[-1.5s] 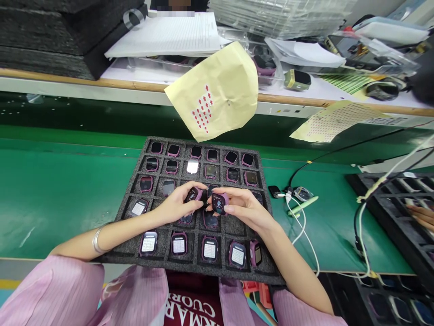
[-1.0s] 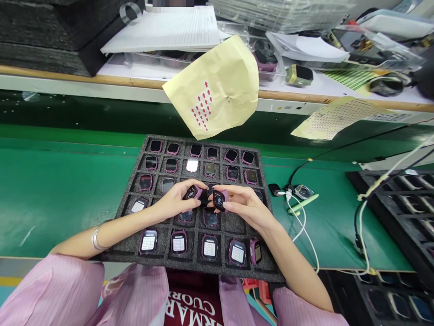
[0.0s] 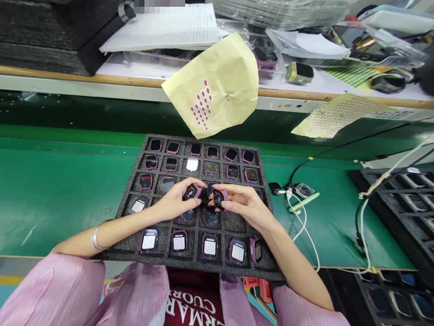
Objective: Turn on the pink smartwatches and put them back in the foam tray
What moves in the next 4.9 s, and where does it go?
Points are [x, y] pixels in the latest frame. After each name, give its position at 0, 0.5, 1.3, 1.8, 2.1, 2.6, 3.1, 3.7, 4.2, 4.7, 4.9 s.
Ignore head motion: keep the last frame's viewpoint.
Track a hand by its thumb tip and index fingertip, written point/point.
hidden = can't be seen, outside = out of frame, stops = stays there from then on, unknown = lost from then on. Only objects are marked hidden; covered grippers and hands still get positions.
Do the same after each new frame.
pink smartwatch: [220, 198] [221, 200] [223, 190] [222, 191] [216, 191] [217, 200] stops
left hand: [198, 201]/[205, 189] [197, 198]/[203, 185] [198, 195]/[206, 177] [202, 195]/[206, 177] [204, 199]/[203, 186] [205, 204]/[201, 193] stops
right hand: [221, 204]/[214, 185] [223, 205]/[215, 188] [222, 194]/[218, 174] [223, 192]/[217, 173] [222, 194]/[214, 174] [217, 209]/[211, 189] [217, 210]/[212, 189] [219, 209]/[213, 188] stops

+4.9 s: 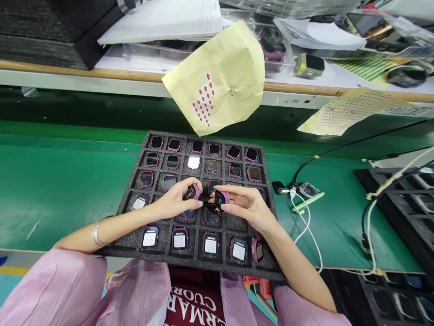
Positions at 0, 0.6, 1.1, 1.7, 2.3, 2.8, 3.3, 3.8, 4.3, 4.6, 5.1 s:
pink smartwatch: [192, 192] [198, 188] [199, 188] [199, 189] [196, 192] [169, 206] [166, 205] [162, 204] stops
pink smartwatch: [222, 199] [224, 190] [225, 191] [226, 191] [223, 191] [221, 191] [220, 194] [224, 193] [224, 195] stops
pink smartwatch: [187, 214] [187, 214] [187, 214] [187, 214] [187, 214] [187, 214] [188, 212] [196, 195] [198, 194] [196, 193] [194, 193]
left hand: [206, 202]/[201, 192] [200, 194]/[206, 178] [201, 194]/[207, 179] [207, 198]/[208, 180] [204, 195]/[206, 176] [173, 213]/[176, 197] [191, 210]/[188, 201] [202, 185]/[204, 187] [206, 200]/[208, 189] [204, 200]/[206, 188] [207, 199]/[203, 190]
right hand: [222, 207]/[215, 186] [224, 193]/[218, 173] [224, 190]/[218, 173] [227, 186]/[221, 170] [227, 189]/[222, 168] [227, 192]/[221, 169] [221, 197]/[217, 181] [228, 195]/[221, 179] [227, 198]/[221, 182] [228, 199]/[219, 182] [225, 199]/[217, 183]

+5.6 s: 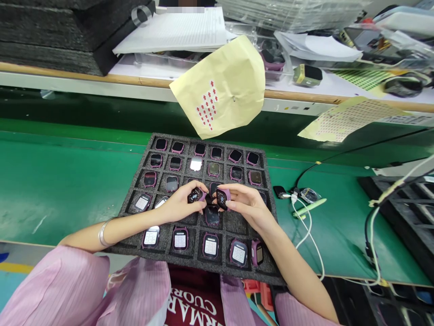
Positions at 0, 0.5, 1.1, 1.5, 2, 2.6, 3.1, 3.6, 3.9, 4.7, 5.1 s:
pink smartwatch: [222, 198] [223, 199] [223, 200] [223, 201] [221, 198] [224, 193] [225, 194] [224, 196] [224, 197] [232, 218] [231, 218]
pink smartwatch: [197, 196] [196, 193] [195, 195] [195, 196] [197, 194] [200, 187] [200, 188] [200, 190] [200, 190] [190, 207] [190, 214]
left hand: [206, 203]/[206, 193] [204, 202]/[205, 191] [203, 203]/[204, 194] [204, 204]/[203, 193] [210, 205]/[206, 190] [201, 198]/[207, 177] [203, 197]/[207, 179] [207, 189]/[206, 179] [207, 190]/[207, 180] [193, 218]/[196, 198] [197, 233]/[198, 206]
right hand: [226, 202]/[220, 186] [225, 207]/[221, 189] [224, 207]/[220, 189] [225, 209]/[220, 190] [224, 202]/[217, 185] [225, 195]/[220, 179] [224, 193]/[221, 182] [220, 210]/[218, 179] [221, 211]/[217, 180] [231, 225]/[225, 207] [208, 217]/[206, 206]

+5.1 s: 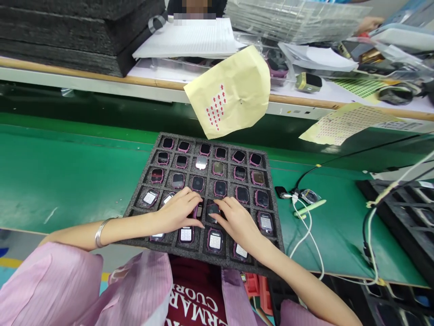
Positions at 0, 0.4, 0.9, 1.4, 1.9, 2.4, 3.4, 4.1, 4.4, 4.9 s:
pink smartwatch: [214, 212] [223, 203] [216, 180] [215, 181] [212, 183] [211, 184] [214, 183] [212, 186] stops
pink smartwatch: [157, 176] [157, 176] [169, 168] [184, 172] [188, 177] [189, 179] [188, 175] stops
left hand: [203, 228]/[204, 202] [162, 173]/[154, 172] [176, 161]/[178, 166] [197, 179]/[192, 175] [197, 185]/[193, 180] [197, 185]/[195, 176] [193, 184]/[192, 179] [194, 185]/[193, 179] [194, 185]/[193, 179] [198, 183]/[192, 177]
right hand: [213, 213]/[211, 203] [222, 203]/[219, 201] [223, 180]/[213, 167] [221, 183]/[212, 171] [219, 184]/[209, 173] [218, 184]/[209, 174] [216, 191]/[212, 177] [214, 194]/[209, 180] stops

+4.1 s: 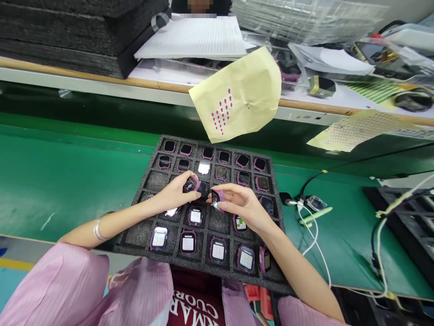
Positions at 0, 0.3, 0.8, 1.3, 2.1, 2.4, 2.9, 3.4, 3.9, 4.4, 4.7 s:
left hand: [197, 193]/[196, 187] [197, 194]/[195, 187] [201, 191]/[195, 186] [201, 192]/[203, 181] [199, 194]/[203, 179] [204, 195]/[198, 184] [201, 196]/[202, 186] [198, 199]/[197, 191] stops
right hand: [218, 205]/[213, 189] [218, 204]/[213, 189] [219, 205]/[214, 190] [221, 195]/[214, 179] [223, 194]/[216, 177] [223, 195]/[217, 174] [222, 194]/[215, 177] [220, 209]/[211, 191] [218, 213]/[213, 192] stops

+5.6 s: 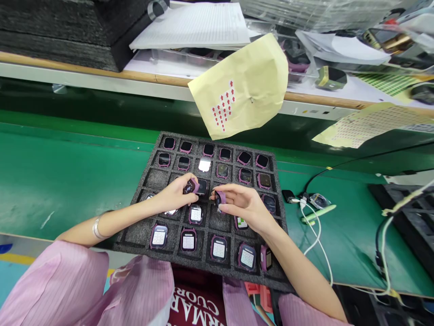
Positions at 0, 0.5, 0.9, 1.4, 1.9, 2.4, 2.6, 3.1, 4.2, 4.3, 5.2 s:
pink smartwatch: [220, 200] [220, 202] [222, 193] [223, 193] [219, 194] [217, 196] [217, 195] [218, 196] [234, 187] [234, 189] [227, 196]
pink smartwatch: [191, 187] [191, 186] [197, 184] [198, 186] [192, 186] [194, 188] [195, 187] [204, 195] [199, 191] stops
left hand: [199, 195]/[196, 188] [202, 195]/[197, 188] [199, 192]/[204, 179] [198, 193]/[205, 180] [204, 196]/[198, 186] [203, 197]/[200, 192] [204, 197]/[203, 191] [214, 203]/[218, 194] [208, 195]/[210, 185] [207, 195]/[209, 184] [207, 199]/[206, 187]
right hand: [220, 209]/[216, 190] [221, 209]/[216, 190] [226, 191]/[218, 175] [225, 194]/[219, 176] [225, 193]/[218, 174] [224, 195]/[217, 175] [223, 193]/[217, 177] [213, 196]/[213, 189] [237, 182]/[230, 178] [237, 181]/[228, 175] [229, 198]/[222, 181]

